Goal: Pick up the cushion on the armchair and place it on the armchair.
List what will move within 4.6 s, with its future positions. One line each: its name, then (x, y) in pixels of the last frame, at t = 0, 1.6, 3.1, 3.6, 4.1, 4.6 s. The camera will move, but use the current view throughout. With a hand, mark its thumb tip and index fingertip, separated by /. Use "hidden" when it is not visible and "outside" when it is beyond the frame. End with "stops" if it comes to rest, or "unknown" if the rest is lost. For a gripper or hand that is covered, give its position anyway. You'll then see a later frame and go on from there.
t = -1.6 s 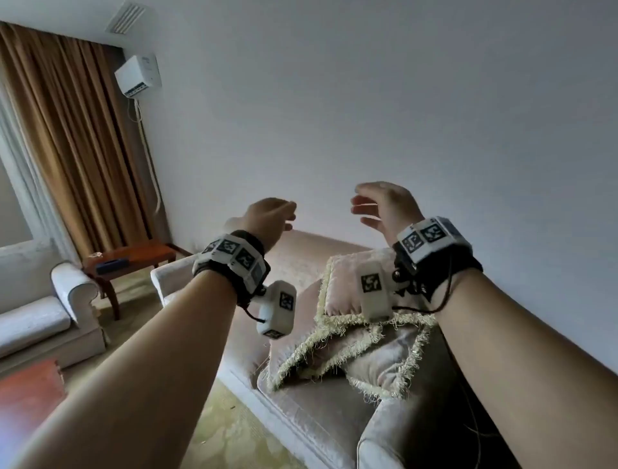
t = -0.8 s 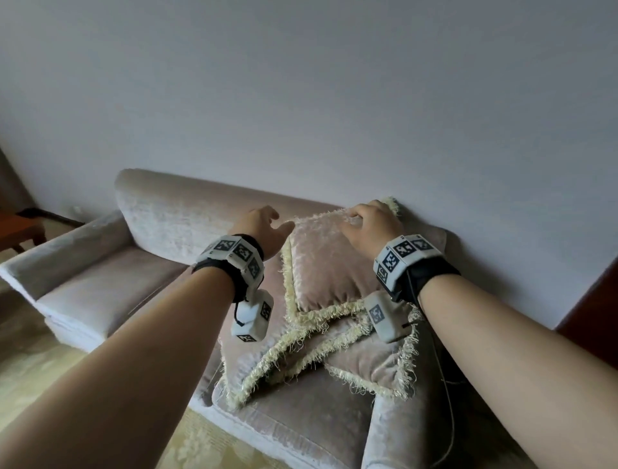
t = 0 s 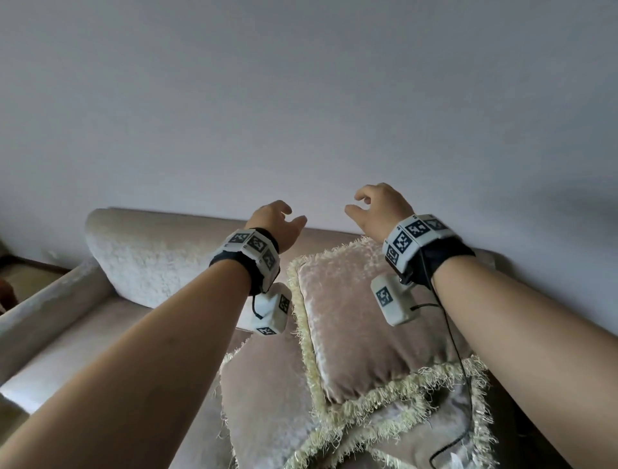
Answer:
brownish-pink fringed velvet cushion: (372, 324) (372, 306) (339, 237) (228, 266) (92, 307) (20, 307)
left hand: (303, 214)/(289, 210) (326, 299)/(303, 312) (280, 217)/(261, 229) (166, 238)/(155, 250) (38, 276)/(39, 290) outside
right hand: (348, 206)/(355, 200) (401, 275)/(435, 276) (381, 197)/(392, 211) (280, 197)/(303, 207) (180, 211)/(233, 208) (99, 229)/(129, 236)

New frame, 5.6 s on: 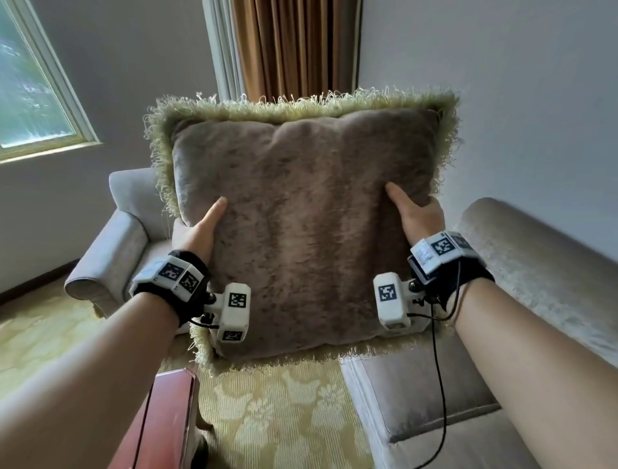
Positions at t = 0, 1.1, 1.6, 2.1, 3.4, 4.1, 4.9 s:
brownish-pink fringed velvet cushion: (307, 230) (199, 147) (178, 143) (144, 140) (174, 208) (182, 214) (181, 214)
left hand: (224, 196)/(205, 207) (145, 133)/(133, 151) (132, 121)/(121, 138) (92, 120)/(83, 140) (132, 193)/(131, 210) (145, 193)/(140, 214) (149, 193)/(139, 207)
right hand: (389, 182)/(410, 192) (234, 120)/(249, 125) (203, 114)/(221, 121) (171, 112)/(182, 118) (181, 175)/(195, 189) (194, 189)/(204, 199) (193, 188)/(206, 195)

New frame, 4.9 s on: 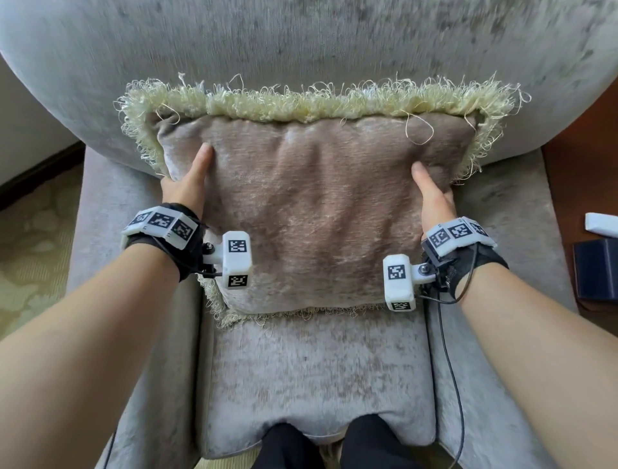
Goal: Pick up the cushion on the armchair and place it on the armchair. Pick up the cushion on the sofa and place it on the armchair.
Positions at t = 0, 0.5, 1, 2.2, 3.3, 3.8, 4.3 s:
brownish-pink fringed velvet cushion: (314, 208) (318, 197) (327, 211) hidden hidden hidden hidden
left hand: (206, 143)/(173, 177) (193, 142)/(169, 170) (223, 84)/(138, 76) unknown
right hand: (413, 161)/(435, 181) (441, 158)/(461, 170) (467, 158)/(490, 145) unknown

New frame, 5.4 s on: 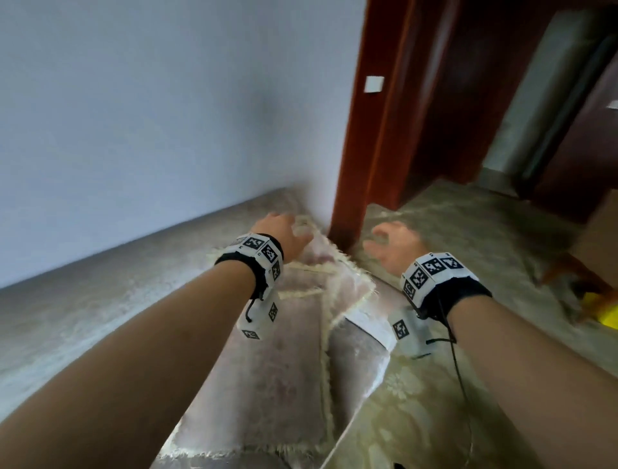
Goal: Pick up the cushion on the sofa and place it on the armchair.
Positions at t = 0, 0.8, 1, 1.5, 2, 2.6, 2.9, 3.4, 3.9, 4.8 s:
pale pink fringed velvet cushion: (266, 372) (266, 372) (266, 372) (260, 355) (263, 358) (264, 358) (261, 353) (249, 293) (203, 193) (241, 183)
left hand: (310, 230)/(292, 217) (197, 259)/(178, 254) (219, 294)/(201, 288) (222, 340)/(190, 336) (223, 346)/(191, 339) (221, 344)/(210, 346) (217, 328)/(210, 340) (194, 271)/(188, 278) (114, 152)/(123, 171) (144, 134)/(130, 159)
right hand: (364, 242)/(372, 236) (248, 256)/(257, 250) (262, 290)/(275, 284) (285, 332)/(318, 331) (293, 344)/(320, 347) (291, 335)/(312, 351) (294, 326)/(308, 348) (294, 268)/(307, 290) (278, 168)/(297, 189) (316, 146)/(321, 162)

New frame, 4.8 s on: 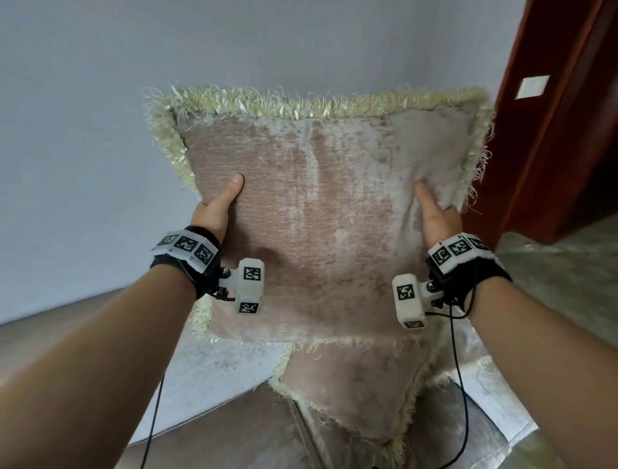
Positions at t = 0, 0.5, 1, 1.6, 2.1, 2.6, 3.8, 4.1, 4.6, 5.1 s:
pale pink fringed velvet cushion: (326, 222) (199, 285) outside outside outside outside outside outside outside outside
left hand: (238, 174)/(233, 192) (28, 267)/(35, 289) unknown
right hand: (421, 182)/(427, 199) (282, 226)/(288, 236) outside outside outside outside outside outside outside outside

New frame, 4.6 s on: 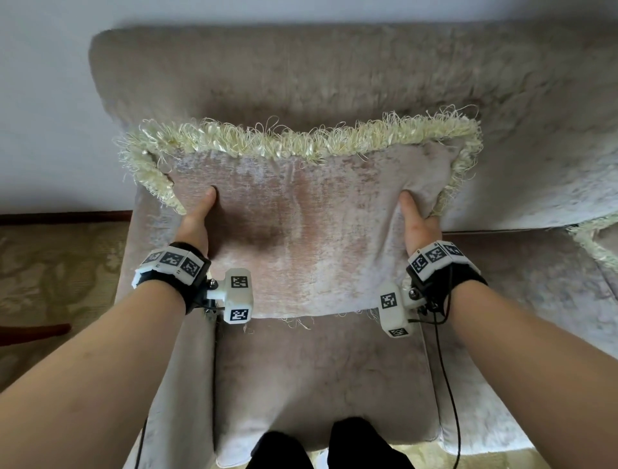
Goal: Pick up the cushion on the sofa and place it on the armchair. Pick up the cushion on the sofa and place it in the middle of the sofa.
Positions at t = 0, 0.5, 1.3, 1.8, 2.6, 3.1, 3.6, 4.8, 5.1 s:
left hand: (217, 187)/(221, 205) (221, 172)/(222, 194) (243, 169)/(214, 172) (333, 1)/outside unknown
right hand: (404, 194)/(415, 211) (392, 176)/(402, 198) (422, 159)/(451, 156) outside unknown

